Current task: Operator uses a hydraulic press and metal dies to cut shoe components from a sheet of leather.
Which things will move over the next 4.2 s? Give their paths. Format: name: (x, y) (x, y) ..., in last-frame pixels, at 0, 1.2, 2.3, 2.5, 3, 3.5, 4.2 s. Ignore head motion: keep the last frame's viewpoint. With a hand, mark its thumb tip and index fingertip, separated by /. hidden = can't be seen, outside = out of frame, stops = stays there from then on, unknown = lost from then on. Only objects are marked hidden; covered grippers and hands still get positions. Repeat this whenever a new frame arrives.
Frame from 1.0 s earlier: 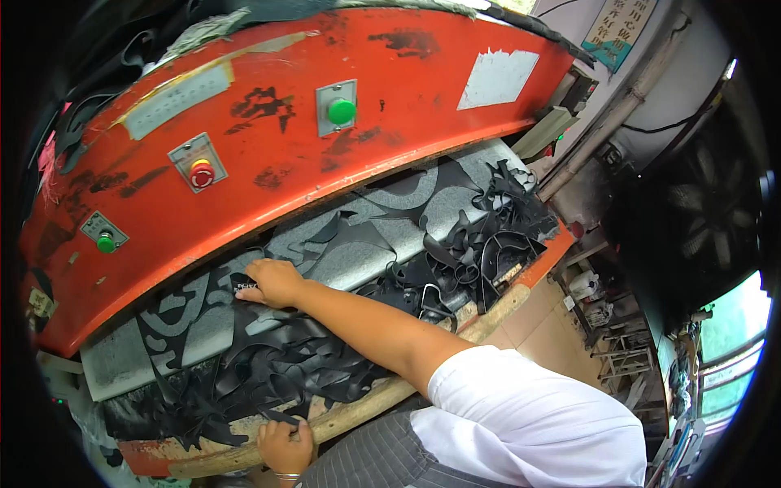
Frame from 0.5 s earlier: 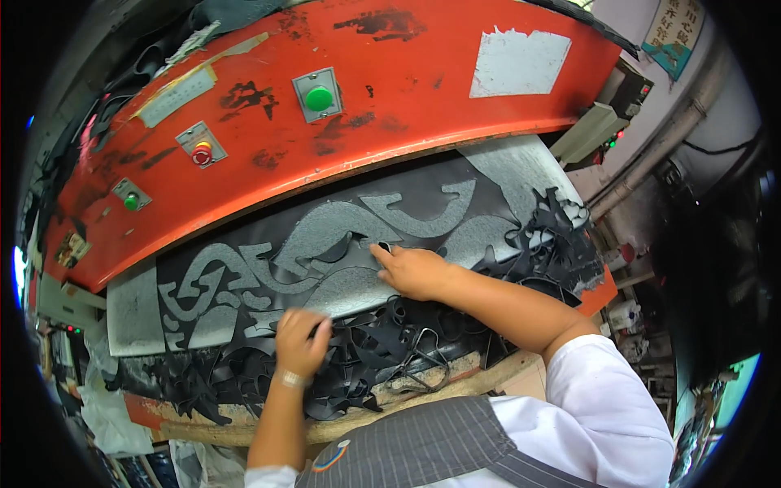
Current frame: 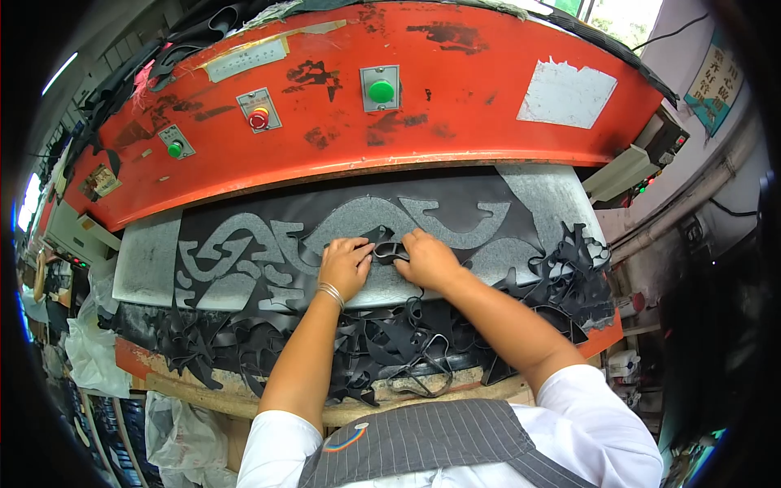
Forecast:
small metal cutting die: (388, 253) hidden (375, 250) (376, 300) (445, 251) (510, 210) (506, 216)
small stack of black cut leather pieces: hidden hidden (334, 340) (350, 300) (365, 335) (364, 356) (358, 362)
left hand: (368, 258)/(371, 246) (258, 327)/(260, 335) (350, 341)/(351, 324) (353, 312)/(338, 283) (382, 335)/(371, 331) (374, 359)/(363, 355) (370, 360)/(360, 357)
right hand: (398, 266)/(405, 249) (365, 365)/(381, 349) (376, 262)/(383, 241) (373, 316)/(372, 292) (438, 268)/(445, 256) (501, 227)/(520, 192) (502, 234)/(511, 207)

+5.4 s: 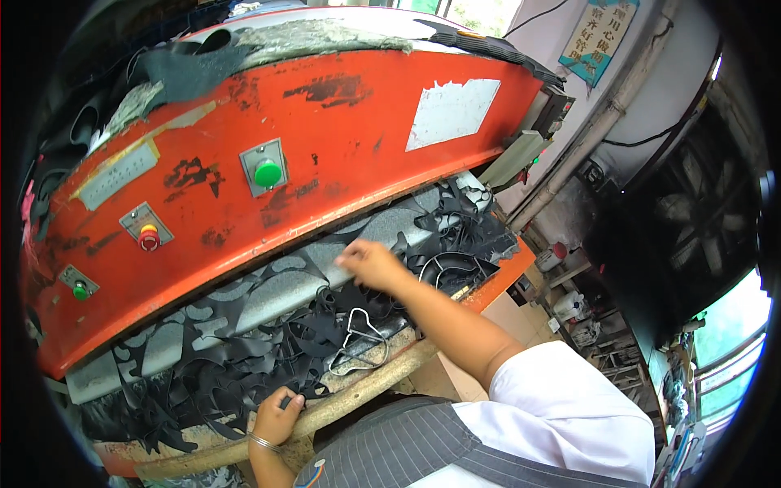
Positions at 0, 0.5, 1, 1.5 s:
small stack of black cut leather pieces: (286, 401) (279, 397) (273, 401) (266, 393)
left hand: (301, 398)/(295, 404) (295, 395)/(296, 403) (287, 394)/(292, 403) (279, 387)/(284, 397)
right hand: (336, 261)/(343, 260) (398, 187)/(413, 181) (398, 197)/(414, 186) (400, 214)/(401, 183)

